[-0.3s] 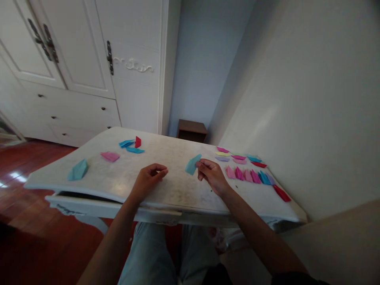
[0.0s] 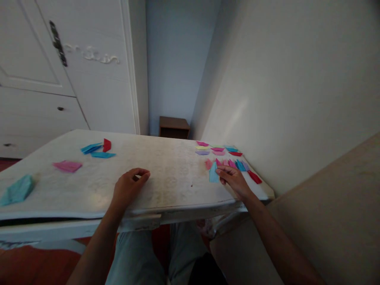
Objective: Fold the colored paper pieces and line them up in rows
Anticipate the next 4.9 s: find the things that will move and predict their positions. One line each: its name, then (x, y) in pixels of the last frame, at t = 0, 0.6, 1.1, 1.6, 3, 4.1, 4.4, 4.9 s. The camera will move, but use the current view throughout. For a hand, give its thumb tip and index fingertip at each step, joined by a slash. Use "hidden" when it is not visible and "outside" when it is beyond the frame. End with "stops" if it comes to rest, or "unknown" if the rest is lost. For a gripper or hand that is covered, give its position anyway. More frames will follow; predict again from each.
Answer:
light blue folded paper: (214, 173) (245, 179) (246, 176) (248, 178) hidden (248, 178) stops
light blue folded paper: (17, 191) hidden hidden hidden (24, 188) (194, 161) (226, 163) (237, 176)
left hand: (149, 174)/(148, 175) (185, 173)/(184, 174) (185, 173)/(183, 175) (185, 173)/(183, 175) (24, 196)/(19, 194) (201, 160)/(195, 164) (233, 163)/(225, 166) (241, 176)/(237, 178)
right hand: (217, 171)/(214, 171) (251, 175)/(245, 173) (250, 182)/(244, 180) (250, 179)/(246, 175) (196, 181)/(194, 179) (198, 181)/(193, 180) (198, 184)/(195, 186) (201, 185)/(195, 181)

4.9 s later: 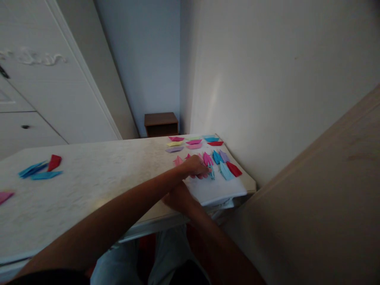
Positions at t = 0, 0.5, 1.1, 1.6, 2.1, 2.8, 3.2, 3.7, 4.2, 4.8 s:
pink folded paper: (5, 196) (5, 196) (5, 196) (5, 196) (5, 196) outside (16, 199) outside (69, 184) (90, 198)
left hand: (211, 173)/(206, 176) (211, 172)/(213, 164) (215, 181)/(217, 180) (151, 180)/(156, 178) (85, 200)/(95, 196) (82, 207)/(92, 201) (85, 207)/(96, 200) (72, 212)/(80, 210) (54, 205)/(65, 196) (67, 202)/(79, 195)
right hand: (163, 193)/(158, 188) (161, 191)/(156, 186) (157, 197)/(155, 197) (157, 191)/(153, 191) (144, 184)/(153, 193) outside (5, 209)/(14, 197) outside (58, 192)/(69, 204) (96, 200)/(86, 215)

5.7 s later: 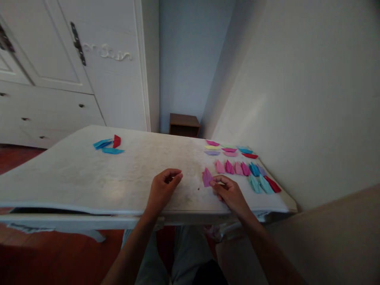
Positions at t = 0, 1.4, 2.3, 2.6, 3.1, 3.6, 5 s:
pink folded paper: (207, 177) (243, 180) (245, 184) stops
blue paper boat: (112, 151) (112, 151) (112, 151) (115, 154) (124, 162) (175, 159) (196, 144)
left hand: (183, 175)/(181, 173) (190, 178)/(188, 177) (131, 155)/(135, 152) (113, 158)/(119, 152) (124, 165)/(124, 157) (174, 159)/(175, 153) (195, 142)/(196, 140)
right hand: (211, 182)/(211, 184) (246, 187)/(240, 182) (200, 185)/(199, 192) (199, 185)/(200, 193) (200, 186)/(199, 192) (200, 185)/(199, 191) (196, 186)/(197, 192)

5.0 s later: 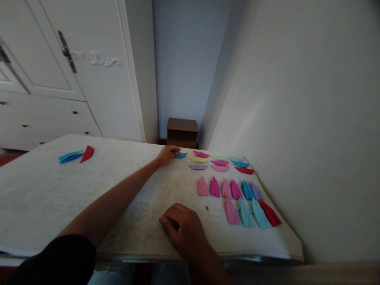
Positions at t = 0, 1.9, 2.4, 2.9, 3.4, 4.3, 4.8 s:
red paper boat: (87, 154) (83, 156) (96, 162) (105, 167) (130, 155) (173, 165) (174, 164)
left hand: (180, 154)/(181, 151) (113, 186)/(120, 187) (112, 185)/(122, 183) (112, 182)/(121, 180) (112, 180)/(119, 178) stops
right hand: (162, 219)/(162, 227) (77, 166)/(84, 161) (96, 168)/(100, 166) (111, 169)/(117, 170) (131, 161)/(131, 161) (169, 170)/(168, 169) (171, 173)/(172, 163)

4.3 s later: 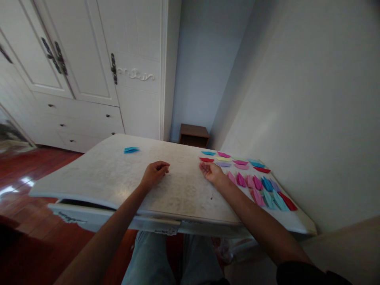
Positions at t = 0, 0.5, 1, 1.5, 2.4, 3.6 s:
bright blue folded paper: (131, 150) (131, 150) (131, 150) (131, 150) (134, 151) (258, 197)
left hand: (169, 167)/(170, 167) (170, 167)/(170, 167) (171, 167)/(170, 167) (170, 166)/(170, 167) (131, 152)/(132, 154) (255, 199)/(252, 200)
right hand: (203, 163)/(204, 162) (205, 166)/(202, 159) (201, 161)/(204, 158) (195, 165)/(194, 164) (185, 176)/(182, 176) (202, 206)/(199, 198)

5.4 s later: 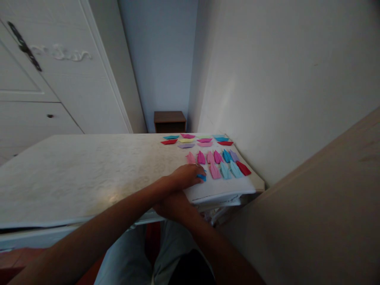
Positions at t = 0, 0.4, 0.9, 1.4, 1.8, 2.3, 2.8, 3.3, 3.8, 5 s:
left hand: (202, 182)/(206, 178) (201, 180)/(207, 173) (147, 169)/(143, 169) (126, 178)/(123, 179) (123, 176)/(120, 178) (121, 178)/(114, 185) (122, 174)/(113, 185) stops

